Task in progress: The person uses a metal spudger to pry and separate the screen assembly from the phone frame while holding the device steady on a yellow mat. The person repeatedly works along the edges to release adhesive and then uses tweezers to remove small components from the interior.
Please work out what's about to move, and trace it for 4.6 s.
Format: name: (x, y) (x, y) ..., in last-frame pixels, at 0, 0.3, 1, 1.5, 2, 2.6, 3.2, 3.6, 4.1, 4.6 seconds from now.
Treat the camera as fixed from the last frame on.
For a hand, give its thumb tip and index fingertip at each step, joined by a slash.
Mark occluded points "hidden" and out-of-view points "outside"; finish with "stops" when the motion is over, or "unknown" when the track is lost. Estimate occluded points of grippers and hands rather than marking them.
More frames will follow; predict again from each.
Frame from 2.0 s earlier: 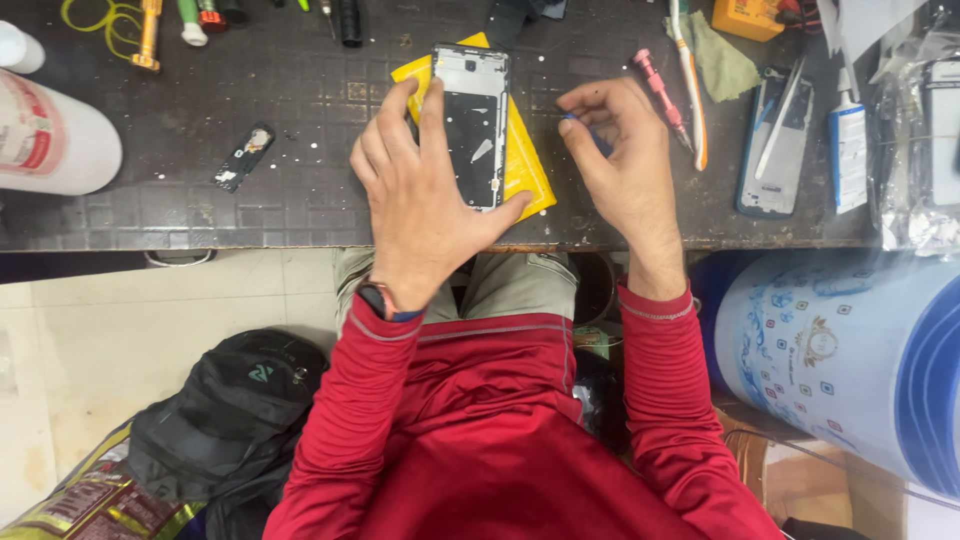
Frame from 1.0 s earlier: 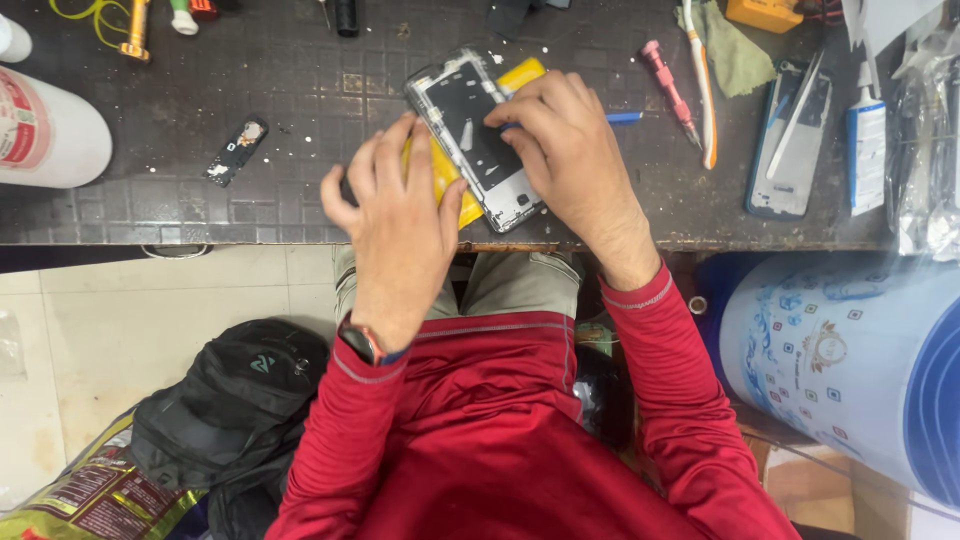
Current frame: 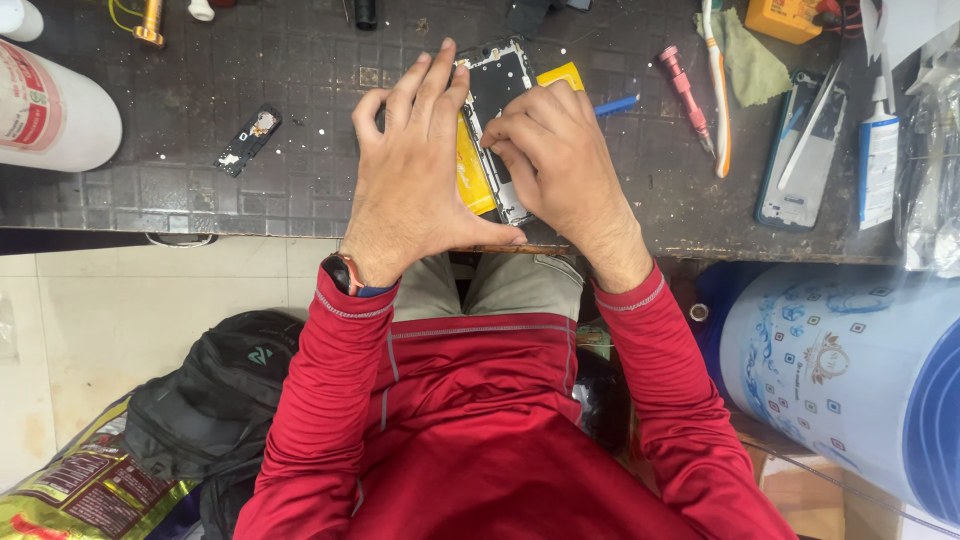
black and silver phone frame: (502, 123) (502, 118) (503, 125) (506, 128) (503, 129) (513, 132) stops
blue utility knife: (603, 110) (601, 112) (603, 121) (607, 124) (607, 130) (615, 135) (620, 141) (620, 144) (621, 153) (626, 157)
left hand: (520, 242)/(457, 71) (513, 236)/(455, 69) (512, 243)/(455, 77) (517, 243)/(458, 79) (519, 243)/(460, 83) (522, 245)/(464, 81) (528, 243)/(467, 84) stops
right hand: (497, 147)/(493, 138) (493, 141)/(490, 134) (495, 152)/(490, 146) (498, 151)/(496, 146) (498, 154)/(496, 147) (507, 159)/(502, 153) (509, 164)/(505, 159) (512, 166)/(507, 161) (514, 173)/(512, 167) (517, 178)/(511, 171)

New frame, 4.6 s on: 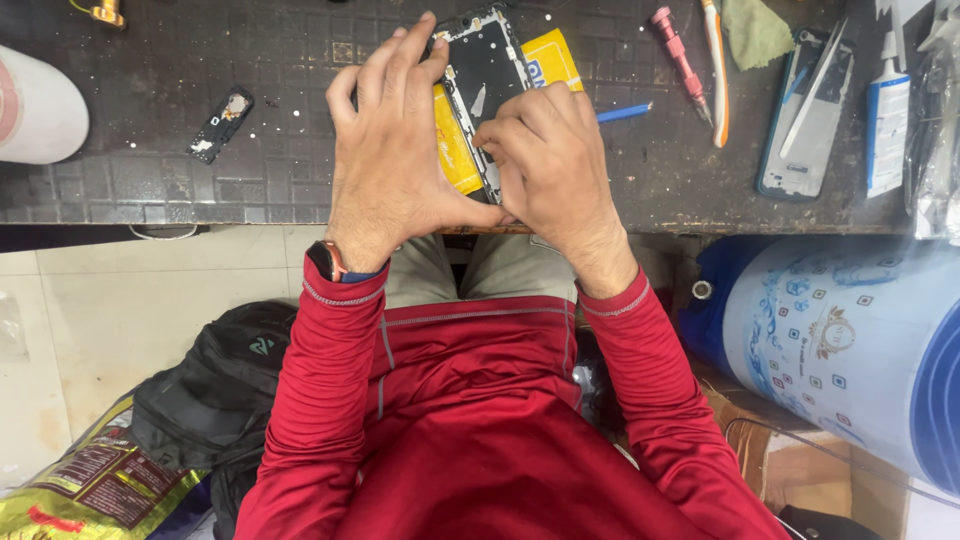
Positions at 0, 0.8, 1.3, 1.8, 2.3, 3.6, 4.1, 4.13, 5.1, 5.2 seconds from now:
blue utility knife: (606, 117) (593, 116) (598, 132) (606, 132) (606, 138) (613, 160) (600, 158) (600, 161) (600, 170) (602, 176)
right hand: (491, 145)/(484, 137) (481, 140)/(473, 129) (489, 155)/(476, 143) (496, 156)/(482, 144) (494, 162)/(480, 150) (500, 173)/(486, 161) (492, 171)/(478, 157) stops

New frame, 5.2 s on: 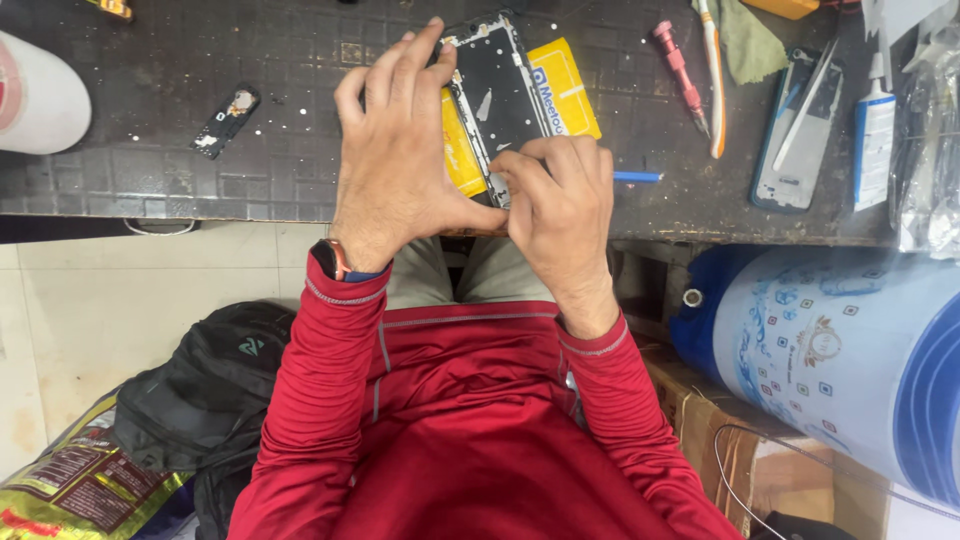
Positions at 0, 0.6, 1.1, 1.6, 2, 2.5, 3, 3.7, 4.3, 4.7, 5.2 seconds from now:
flat yellow packet used as a mat: (557, 96) (557, 96) (557, 96) (557, 96) (557, 96) (557, 96) (557, 96) (547, 79) (551, 126) (523, 109) (523, 109)
blue utility knife: (621, 175) (617, 173) (620, 172) (619, 186) (619, 185) (660, 192) (820, 171) (785, 85) stops
metal tweezers: (804, 108) (804, 108) (804, 108) (804, 108) (804, 108) (804, 108) (804, 108) (804, 108) (804, 108) (804, 108) (828, 128)
left hand: (504, 209)/(444, 55) (501, 207)/(444, 52) (501, 206)/(441, 50) (503, 208)/(440, 55) (502, 209)/(441, 54) (506, 219)/(444, 44) (508, 217)/(449, 35) (515, 209)/(453, 28) (520, 212)/(453, 38) (522, 210)/(460, 50) (517, 216)/(452, 59)
right hand: (504, 172)/(498, 162) (503, 174)/(494, 162) (504, 172)/(496, 162) (502, 180)/(495, 170) (505, 182)/(497, 172) (554, 164)/(552, 154) (763, 84)/(757, 71) (563, 110)/(564, 66) (550, 167)/(596, 133) (808, 131)/(838, 127) (825, 137)/(844, 132)

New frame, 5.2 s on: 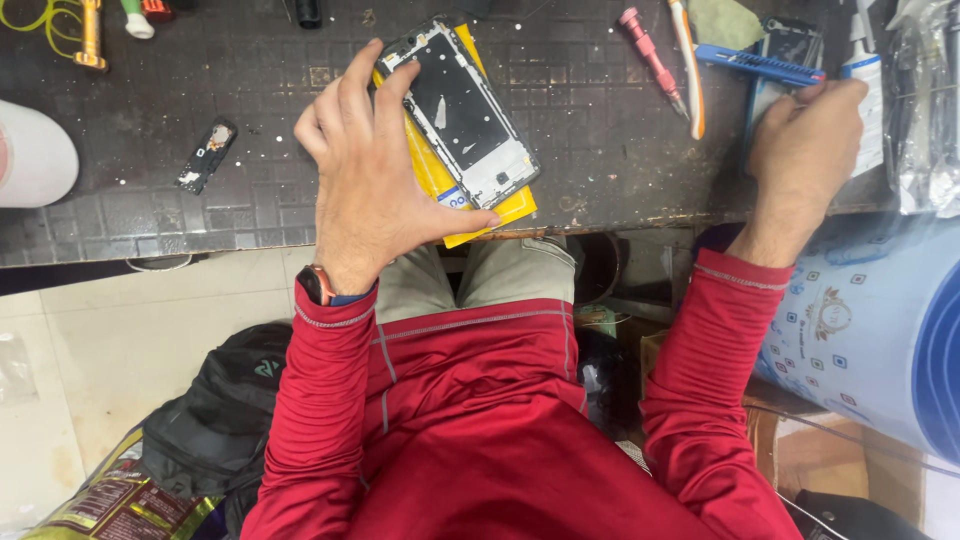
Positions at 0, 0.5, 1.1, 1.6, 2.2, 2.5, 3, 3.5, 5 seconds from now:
black and silver phone frame: (458, 116) (456, 118) (459, 90) (433, 87) (433, 87) (426, 87) (424, 88) (425, 93) (420, 97)
metal tweezers: (799, 96) (922, 132) (558, 115) (496, 155) (499, 162) (483, 168) (474, 161) (479, 173) (463, 167)
left hand: (491, 217)/(405, 70) (484, 215)/(405, 61) (481, 227)/(397, 13) (469, 226)/(373, 3) (469, 153)/(444, 63) (464, 156)/(438, 63) (463, 157)/(438, 62) (467, 162)/(439, 66) (461, 163)/(433, 68)
right hand: (802, 104)/(822, 97) (890, 129)/(917, 95) (554, 164)/(552, 132) (507, 177)/(499, 147) (508, 196)/(510, 171) (501, 195)/(488, 172) (497, 193)/(483, 170) (500, 200)/(485, 176) (488, 178)/(478, 155)

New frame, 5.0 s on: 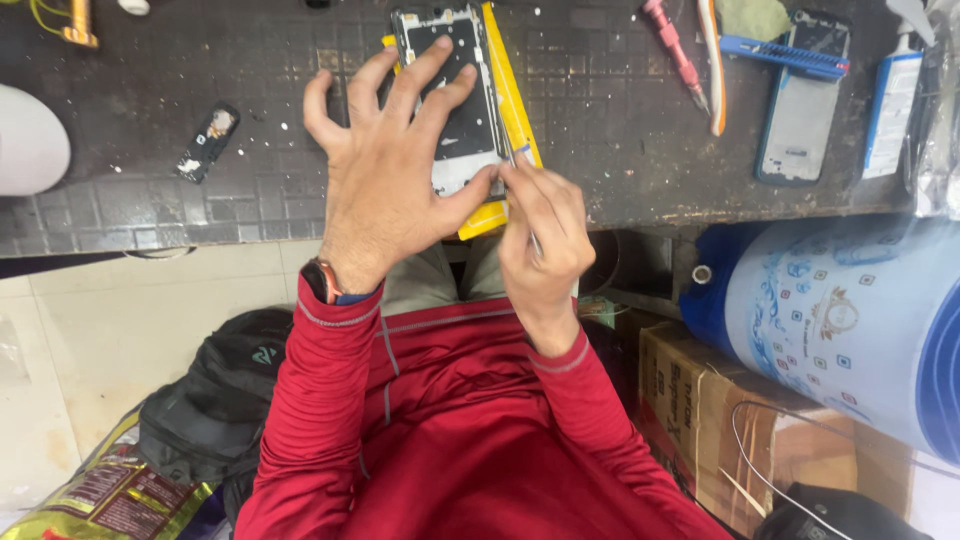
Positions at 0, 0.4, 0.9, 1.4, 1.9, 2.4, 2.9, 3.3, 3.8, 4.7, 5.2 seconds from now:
black and silver phone frame: (451, 106) (453, 101) (453, 101) (454, 110) (468, 106) (469, 112) (480, 109) (478, 99) (469, 110) (469, 113) (465, 92)
metal tweezers: (522, 202) (523, 191) (517, 199) (523, 202) (539, 215) (537, 199) (548, 199) (542, 187) (538, 187) (535, 181) (531, 141)
left hand: (490, 175)/(468, 77) (492, 172)/(469, 72) (484, 173)/(463, 71) (492, 179)/(470, 82) (501, 177)/(481, 77) (503, 185)/(485, 86) (511, 159)/(499, 80) (480, 78)/outside (490, 84)/outside (480, 81)/(438, 5) (482, 61)/outside
right hand: (518, 191)/(511, 169) (520, 173)/(513, 150) (511, 185)/(502, 161) (521, 195)/(512, 167) (531, 190)/(522, 166) (531, 187)/(524, 165) (541, 170)/(533, 145) (532, 160)/(530, 128) (527, 158)/(527, 127) (528, 157)/(517, 113) (523, 116)/(512, 72)

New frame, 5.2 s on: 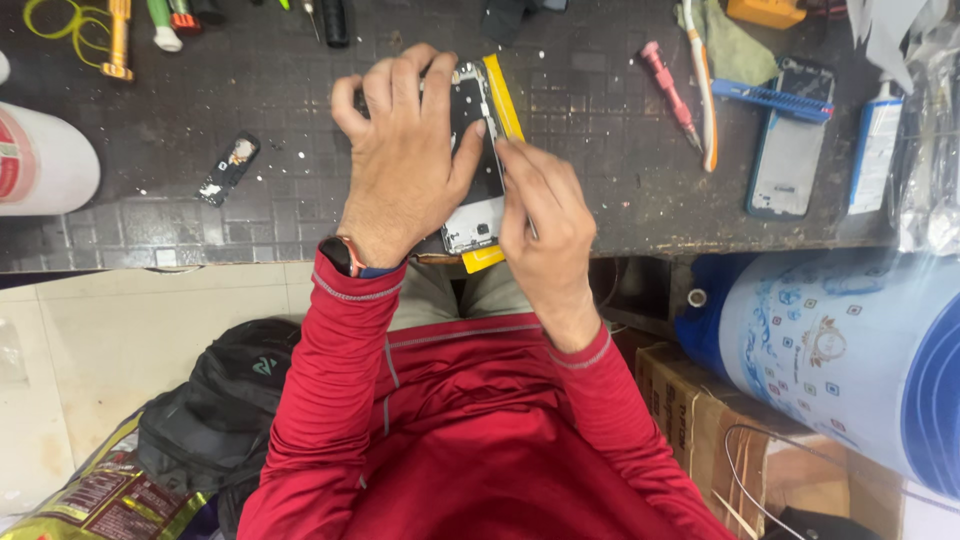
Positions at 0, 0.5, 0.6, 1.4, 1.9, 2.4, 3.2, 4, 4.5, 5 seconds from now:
black and silver phone frame: (463, 154) (462, 158) (456, 160) (470, 163) (462, 166) (460, 172) (446, 172) (459, 199) (457, 195) (454, 183)
metal tweezers: (521, 202) (513, 191) (514, 191) (526, 192) (524, 196) (522, 204) (507, 206) (519, 224) (514, 222) (505, 192)
left hand: (479, 128)/(444, 57) (477, 135)/(442, 60) (477, 132)/(440, 55) (488, 130)/(449, 45) (483, 130)/(440, 40) (481, 135)/(436, 44) (467, 136)/(419, 44) (479, 163)/(440, 72) (476, 164)/(441, 77) (476, 151)/(436, 65)
right hand: (514, 180)/(504, 146) (509, 172)/(501, 134) (510, 170)/(500, 132) (517, 172)/(512, 133) (513, 173)/(507, 133) (512, 177)/(505, 140) (498, 177)/(489, 140) (510, 205)/(506, 170) (508, 207)/(504, 169) (501, 184)/(493, 140)

